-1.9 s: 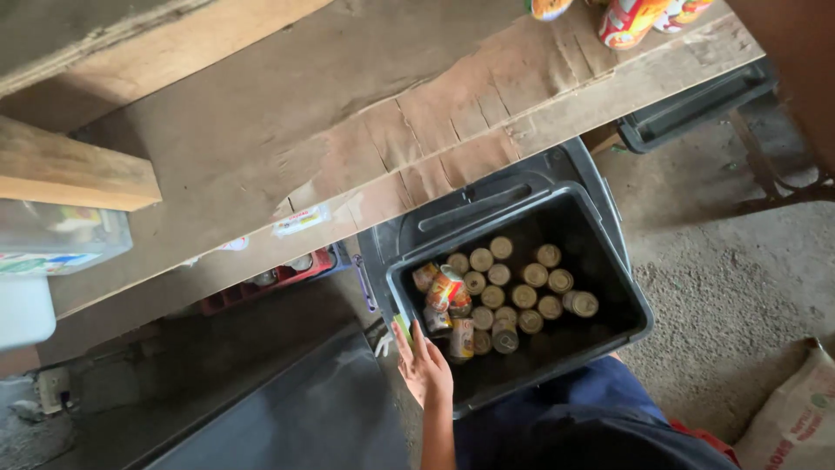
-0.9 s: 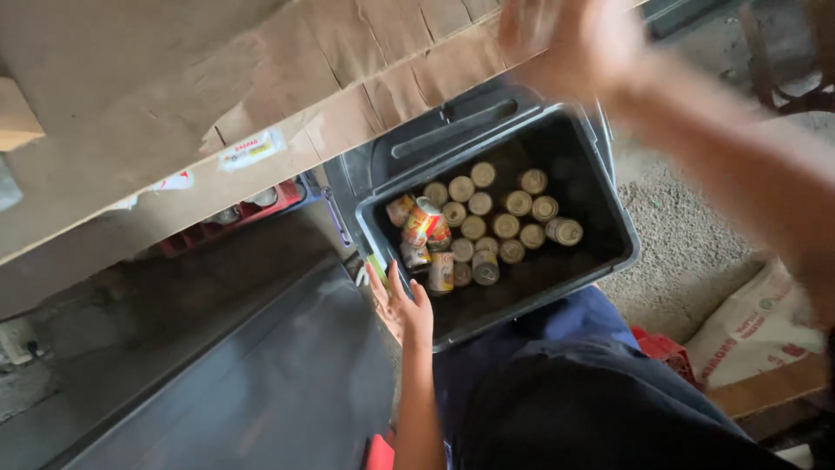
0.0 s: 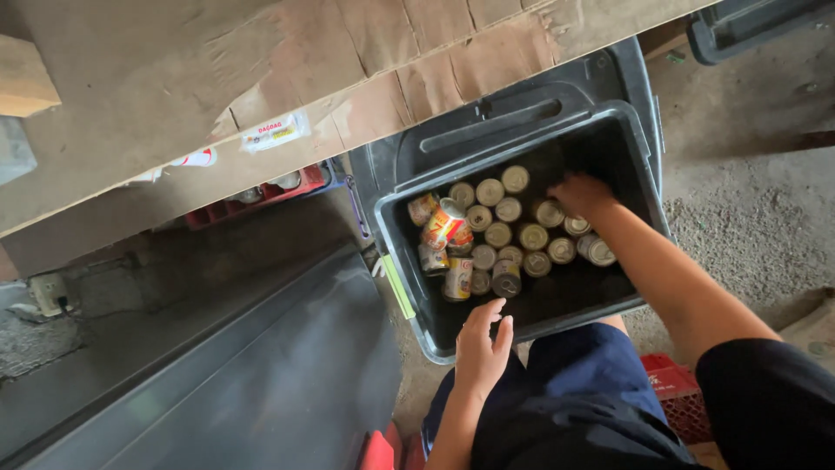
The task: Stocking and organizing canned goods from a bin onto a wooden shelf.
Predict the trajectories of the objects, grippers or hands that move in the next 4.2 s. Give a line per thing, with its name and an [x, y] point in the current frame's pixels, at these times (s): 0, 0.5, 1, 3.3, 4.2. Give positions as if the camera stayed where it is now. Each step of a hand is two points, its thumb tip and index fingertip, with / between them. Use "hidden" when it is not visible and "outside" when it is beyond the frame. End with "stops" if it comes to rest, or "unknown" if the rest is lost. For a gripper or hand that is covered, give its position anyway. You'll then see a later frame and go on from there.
orange-labeled can: [569, 187] [565, 185] [647, 349] hidden hidden
left hand: [508, 319]/[502, 300] [507, 308]/[500, 290] [592, 279]/[579, 230] [480, 255]/[471, 240] [524, 200]/[497, 175]
right hand: [563, 204]/[548, 198] [563, 196]/[556, 182] [599, 260]/[605, 210] [645, 55]/[688, 26] [635, 403]/[640, 393]

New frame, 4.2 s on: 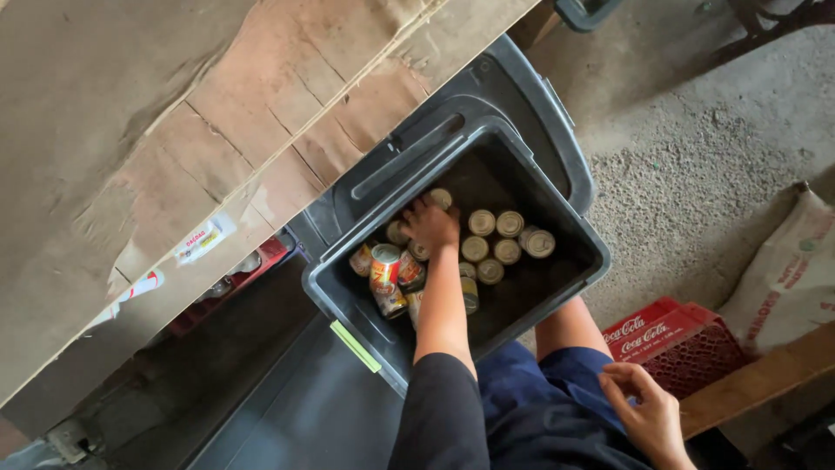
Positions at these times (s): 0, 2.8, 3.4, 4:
yellow-labeled can: [407, 219] [407, 219] [428, 234] [431, 236]
left hand: [457, 208]/[425, 194] [411, 323]/[397, 307] [445, 247]/[419, 226] [440, 248]/[414, 225]
right hand: [605, 379]/[608, 367] [491, 208]/[522, 179] [576, 371]/[580, 355] [552, 359]/[556, 341]

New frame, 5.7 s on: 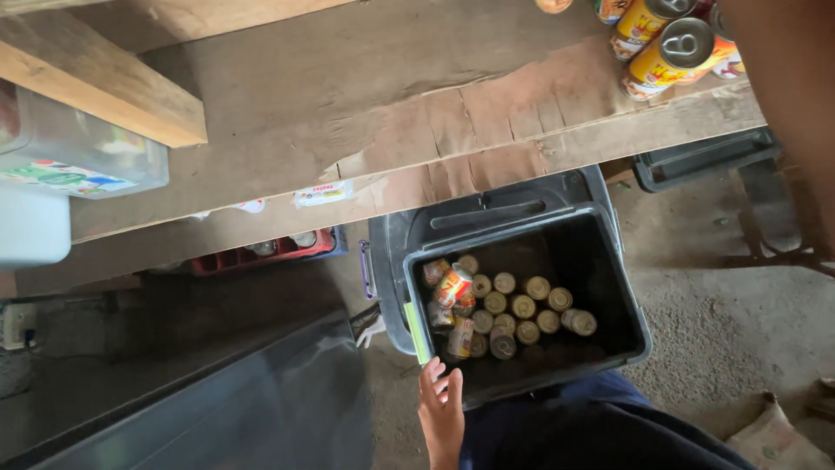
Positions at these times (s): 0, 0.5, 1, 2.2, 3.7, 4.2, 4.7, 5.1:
red and orange can: [451, 286] [451, 286] [451, 286] [487, 292] hidden hidden hidden hidden
left hand: [456, 372]/[436, 358] [451, 370]/[433, 359] [461, 333]/[448, 320] [510, 310]/[477, 288] [454, 389]/[430, 376] [456, 384]/[438, 372] [494, 341]/[483, 328] [538, 307]/[530, 284]

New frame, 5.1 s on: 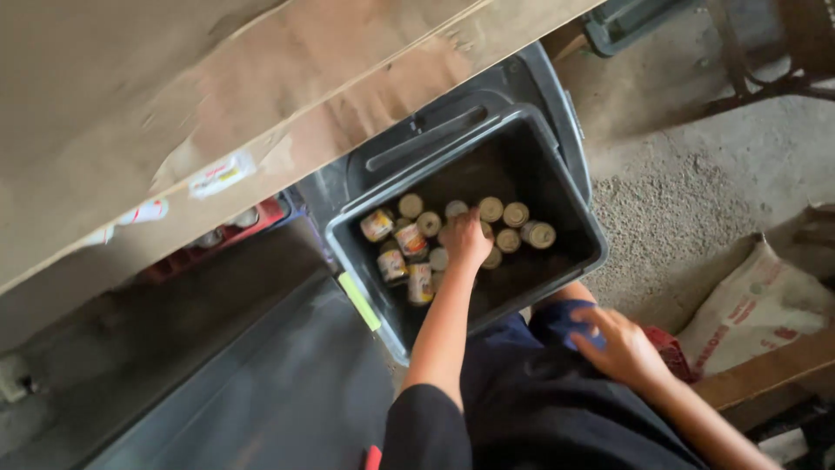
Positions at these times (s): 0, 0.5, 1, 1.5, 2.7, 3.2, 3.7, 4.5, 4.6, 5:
yellow Argentina can: [491, 209] [487, 208] [479, 213] [466, 297] outside outside stops
left hand: [488, 232]/[476, 209] [492, 223]/[479, 200] [476, 225]/[461, 195] [492, 308]/[418, 262] [363, 385]/[336, 379] [357, 372]/[334, 366] [394, 320]/[377, 309] [435, 215]/[430, 208] stops
right hand: [574, 336]/[577, 312] [595, 350]/[607, 321] [571, 300]/[577, 271] [497, 296]/[486, 241] outside unknown

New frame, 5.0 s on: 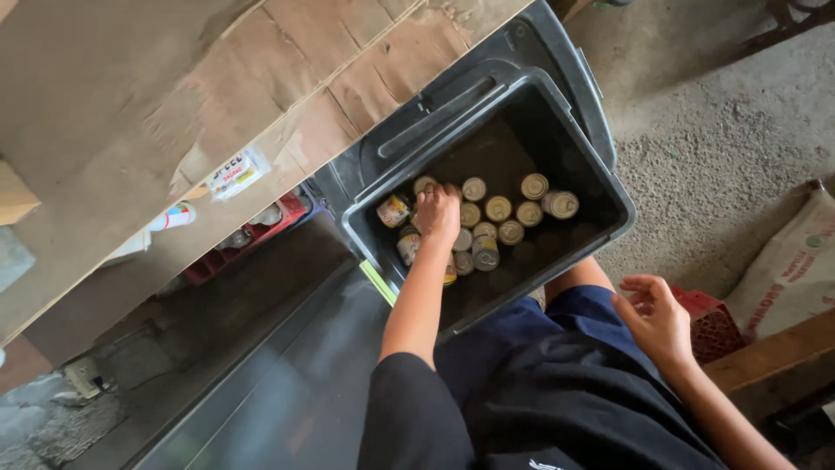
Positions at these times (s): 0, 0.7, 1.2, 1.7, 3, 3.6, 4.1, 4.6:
yellow Argentina can: [446, 200] [469, 293] [464, 390] [438, 421] [363, 15] outside hidden hidden
left hand: [448, 197]/[446, 193] [440, 278]/[442, 263] [471, 342]/[437, 306] [490, 377]/[461, 326] [401, 336]/[386, 323] [401, 328]/[387, 316] [402, 325]/[389, 313] [447, 295]/[431, 281]
right hand: [615, 298]/[629, 280] [548, 275]/[550, 254] [487, 358]/[450, 292] [480, 359]/[430, 290] outside outside unknown

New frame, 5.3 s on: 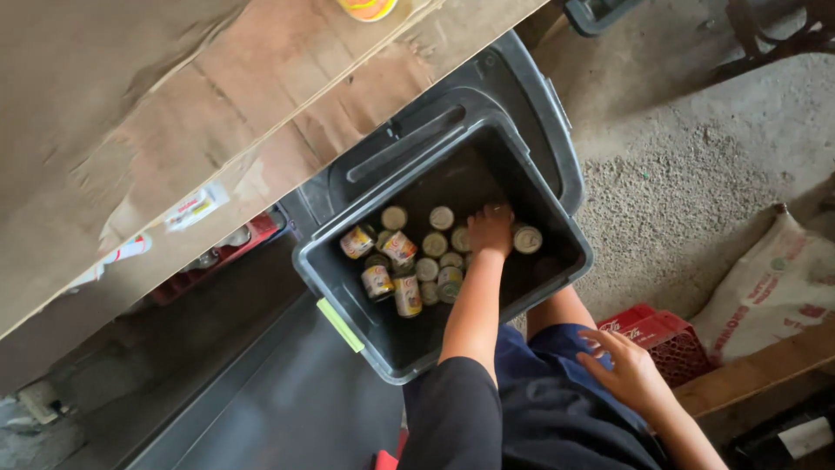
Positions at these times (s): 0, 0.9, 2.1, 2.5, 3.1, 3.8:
yellow Argentina can: [497, 218] [453, 342] hidden hidden hidden hidden
left hand: [510, 217]/[503, 211] [440, 337]/[436, 294] [361, 364]/[337, 352] [365, 362]/[348, 355] [378, 332]/[369, 318] [458, 247]/[456, 232]
right hand: [582, 358]/[582, 332] [509, 355]/[494, 301] unknown

